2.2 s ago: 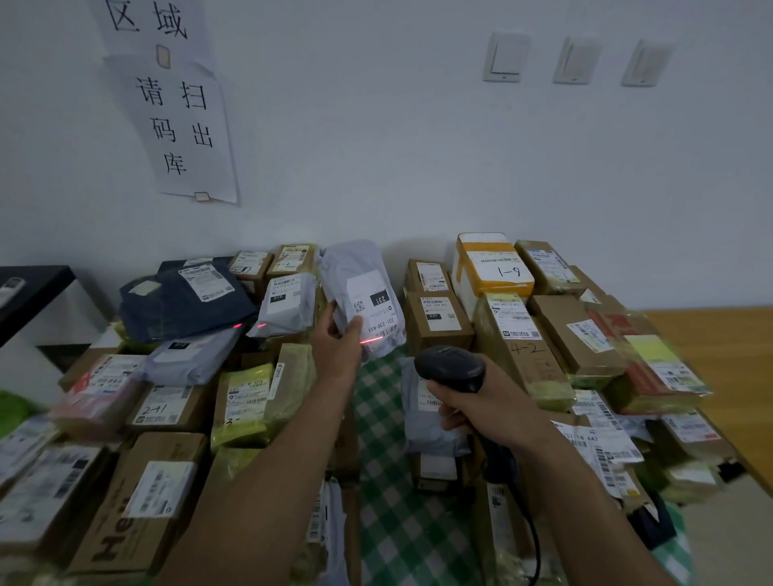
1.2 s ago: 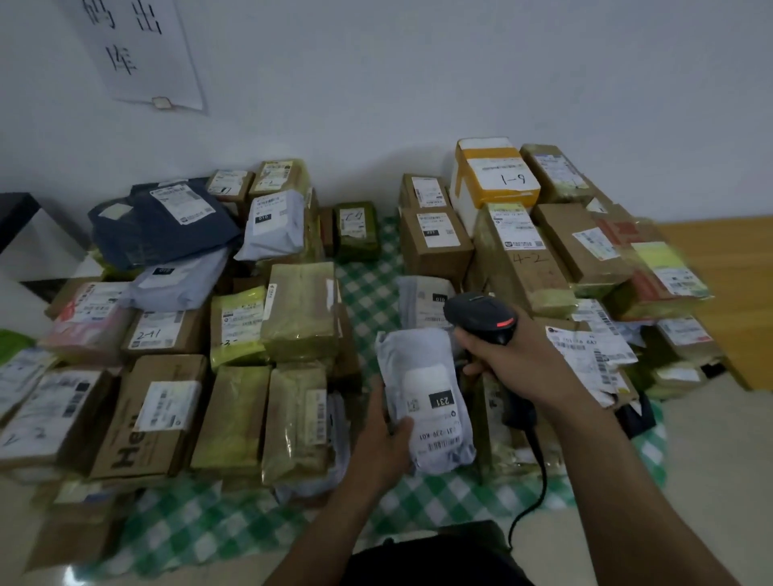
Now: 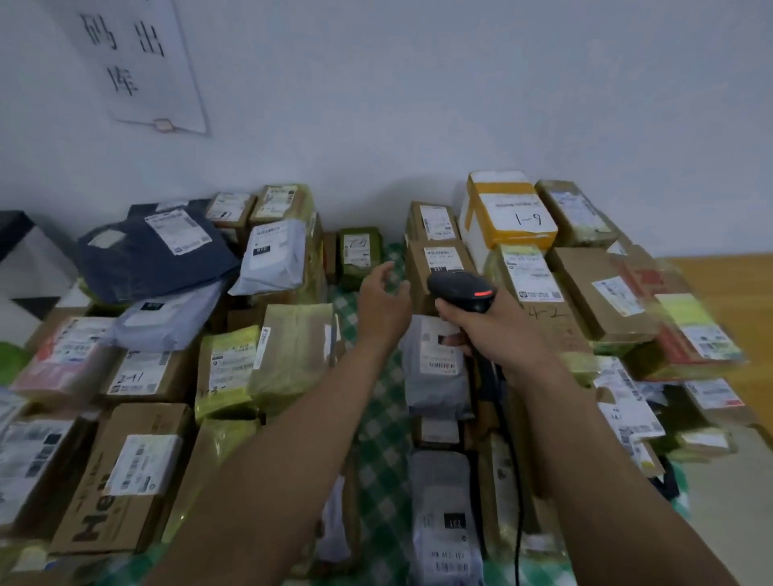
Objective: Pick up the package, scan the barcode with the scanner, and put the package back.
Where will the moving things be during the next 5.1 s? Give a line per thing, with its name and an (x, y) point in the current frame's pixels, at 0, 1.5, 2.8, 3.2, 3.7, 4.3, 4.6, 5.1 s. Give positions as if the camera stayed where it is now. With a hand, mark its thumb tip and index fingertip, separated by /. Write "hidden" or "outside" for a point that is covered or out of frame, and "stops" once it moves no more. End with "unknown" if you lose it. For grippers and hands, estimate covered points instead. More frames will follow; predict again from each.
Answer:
black barcode scanner: (463, 291) (441, 264) (500, 304) (512, 419) (524, 514) (551, 519) (551, 545) (533, 557)
green package marked 5-2: (359, 254) (382, 252) (399, 281) (442, 410) (455, 473) (465, 574) (455, 562) (458, 542)
left hand: (404, 285)/(390, 265) (394, 275)/(360, 265) (396, 328)/(370, 302) (400, 407)/(386, 377) (406, 447)/(376, 390) (428, 536)/(399, 504) (431, 554)/(404, 524) (451, 542)/(415, 513)
right hand: (437, 300)/(443, 285) (422, 267)/(437, 264) (440, 334)/(465, 292) (477, 457)/(508, 390) (497, 563)/(512, 470) (520, 562)/(530, 487) outside/(538, 521) outside/(512, 544)

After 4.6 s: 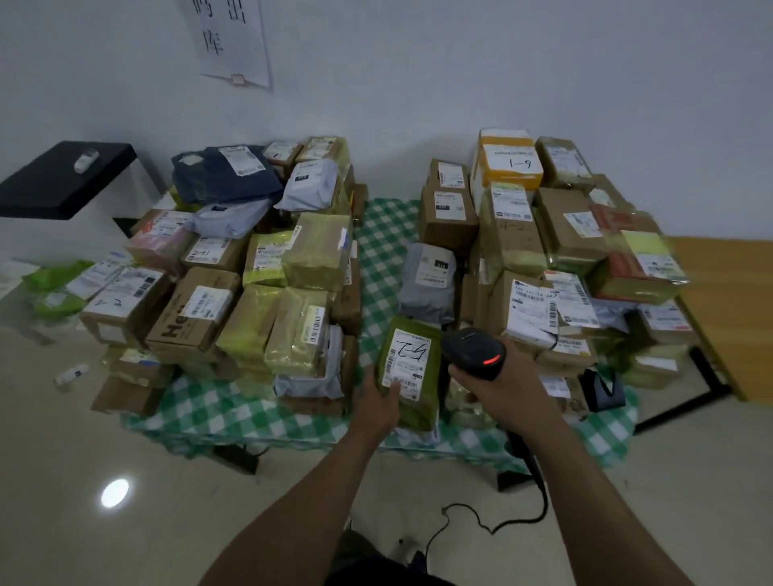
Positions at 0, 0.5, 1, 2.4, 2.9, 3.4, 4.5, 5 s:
black barcode scanner: (473, 353) (461, 363) (420, 354) (447, 354) (432, 367) (434, 366) (468, 272) (421, 257)
small yellow-taped box: (298, 330) (298, 330) (299, 323) (371, 331) (363, 308) (358, 307) (423, 221) (389, 168)
left hand: (398, 382)/(383, 369) (416, 383)/(395, 376) (304, 343)/(278, 318) (363, 362)/(339, 320) (360, 335)/(340, 294) (367, 332)/(342, 297) (438, 268)/(427, 275) (349, 234)/(338, 223)
right hand: (448, 370)/(470, 344) (437, 382)/(448, 356) (394, 369)/(413, 340) (421, 373)/(444, 336) (410, 389)/(425, 354) (414, 386)/(427, 355) (446, 279)/(465, 269) (400, 267)/(411, 253)

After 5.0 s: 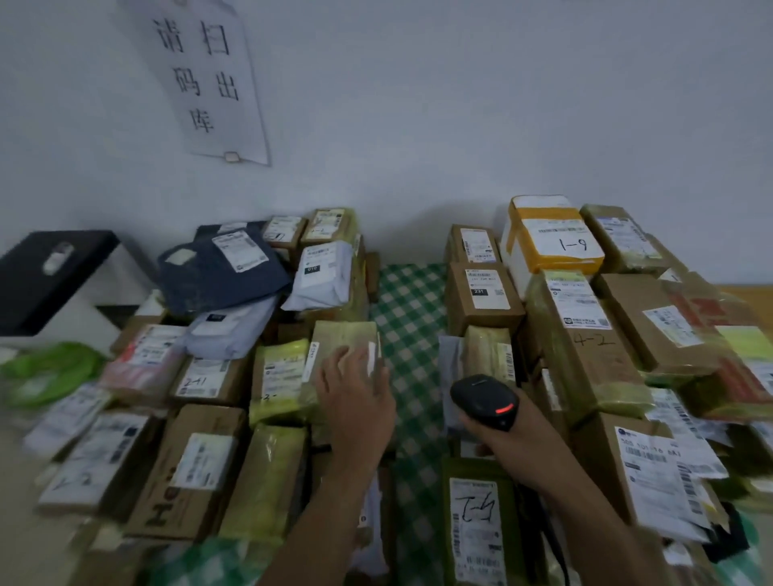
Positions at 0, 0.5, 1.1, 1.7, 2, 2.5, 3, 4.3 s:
black barcode scanner: (486, 401) (452, 393) (507, 363) (536, 379) (531, 374) (536, 365) (519, 370) (512, 397)
larger yellow-taped box: (343, 360) (343, 362) (442, 357) (464, 365) (461, 371) (469, 360) (443, 341) (430, 374)
left hand: (384, 366)/(368, 349) (347, 370)/(311, 362) (414, 371)/(405, 342) (437, 381)/(424, 345) (448, 383)/(434, 354) (444, 371)/(431, 341) (434, 355)/(420, 315) (419, 379)/(406, 347)
right hand: (459, 419)/(469, 392) (428, 413)/(439, 387) (477, 375)/(503, 342) (500, 390)/(531, 358) (500, 395)/(525, 358) (502, 394)/(527, 353) (490, 395)/(513, 352) (485, 423)/(501, 386)

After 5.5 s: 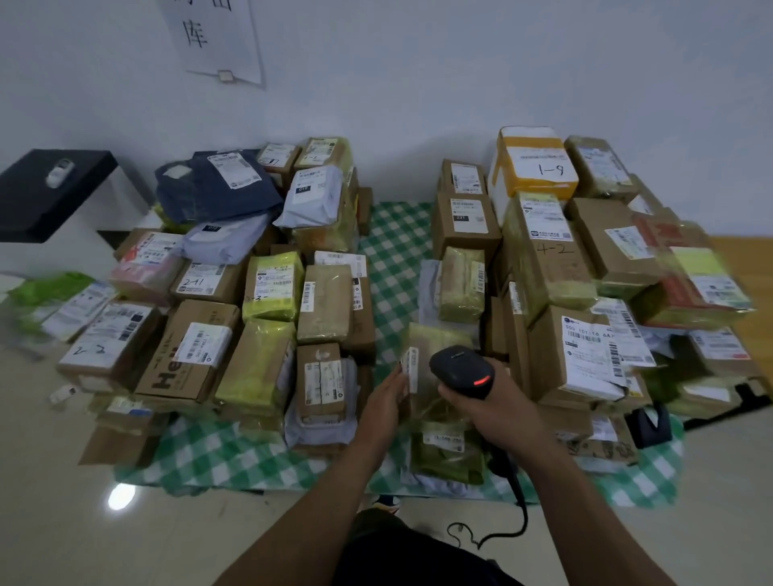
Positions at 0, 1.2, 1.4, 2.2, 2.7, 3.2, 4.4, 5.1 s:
black barcode scanner: (463, 371) (421, 367) (422, 367) (460, 341) (467, 339) (461, 338) (535, 321) (446, 349)
larger yellow-taped box: (435, 375) (451, 396) stops
small brown cardboard box: (321, 383) (332, 379) (331, 378) (389, 341) (382, 293) (379, 286) (482, 271) (483, 275)
white mailer parcel marked 010: (321, 425) (321, 425) (321, 425) (321, 425) (321, 425) (321, 425) (321, 425) (331, 397)
left hand: (409, 378)/(416, 361) (356, 396)/(301, 376) (340, 402)/(306, 376) (364, 365)/(350, 328) (375, 309)/(351, 280) (371, 306)/(350, 276) (471, 279)/(464, 289) (348, 403)/(321, 377)
right hand: (435, 389)/(452, 359) (399, 388)/(411, 357) (401, 385)/(413, 355) (436, 367)/(451, 321) (440, 362)/(456, 327) (436, 366)/(447, 322) (509, 331)/(519, 308) (422, 365)/(428, 339)

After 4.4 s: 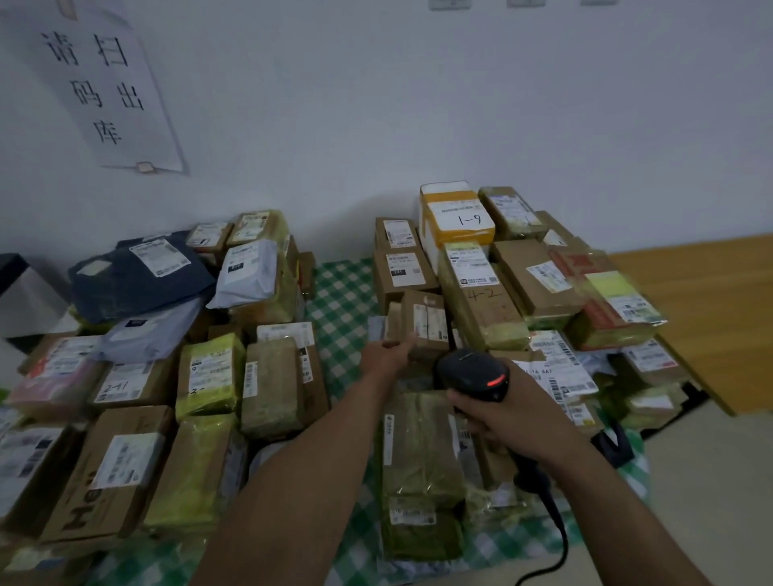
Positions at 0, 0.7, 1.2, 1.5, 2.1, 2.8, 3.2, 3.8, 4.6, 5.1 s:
black barcode scanner: (472, 376) (393, 418) (383, 435) (379, 441) (382, 426) (392, 384) (376, 397) (378, 410) (368, 233) (382, 260)
white mailer parcel marked 010: (267, 459) (278, 498) (297, 508) (311, 518) (290, 487) (279, 438) (269, 373) (272, 373) (305, 222) (339, 240)
left hand: (413, 334)/(409, 345) (305, 494)/(272, 468) (330, 502)/(276, 495) (302, 512)/(298, 513) (288, 470)/(294, 477) (306, 416)/(260, 379) (287, 365)/(233, 335) (284, 370)/(235, 338) (318, 243)/(300, 233) (347, 261)/(339, 257)
right hand: (450, 390)/(456, 364) (370, 442)/(375, 410) (364, 461)/(367, 432) (361, 469)/(363, 439) (358, 445)/(369, 407) (372, 414)/(381, 370) (356, 430)/(368, 391) (358, 445)/(369, 401) (355, 244)/(357, 239) (359, 261)/(385, 265)

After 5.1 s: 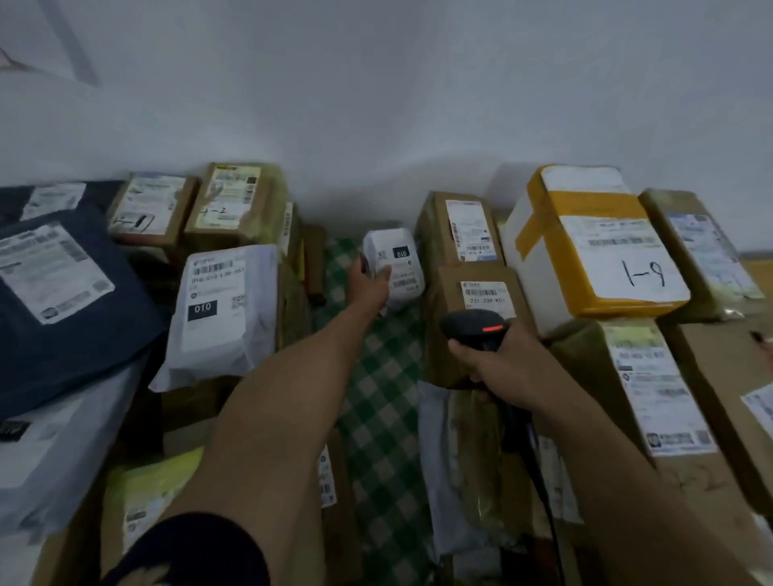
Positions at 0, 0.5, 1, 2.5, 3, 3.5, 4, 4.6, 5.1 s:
black barcode scanner: (475, 330) (467, 326) (468, 329) (565, 418) (629, 475) (595, 518) (574, 429) (480, 332) (480, 336)
white mailer parcel marked 010: (394, 266) (397, 268) (399, 265) hidden hidden hidden (458, 366) hidden hidden
white mailer parcel marked 010: (221, 314) (221, 314) (221, 314) (426, 368) (413, 347) (393, 330) (370, 290) (388, 247) (400, 249)
left hand: (388, 269)/(372, 255) (388, 285)/(390, 275) (393, 306)/(393, 281) (477, 492)/(397, 419) (424, 445)/(370, 370) (406, 409)/(372, 352) (373, 353)/(342, 311) (387, 264)/(376, 241) (400, 293)/(400, 259)
right hand: (442, 340)/(469, 323) (441, 336)/(472, 322) (439, 339)/(471, 325) (501, 461)/(539, 372) (569, 518)/(597, 437) (548, 568)/(567, 478) (532, 473)/(547, 392) (452, 347)/(477, 318) (456, 351)/(481, 326)

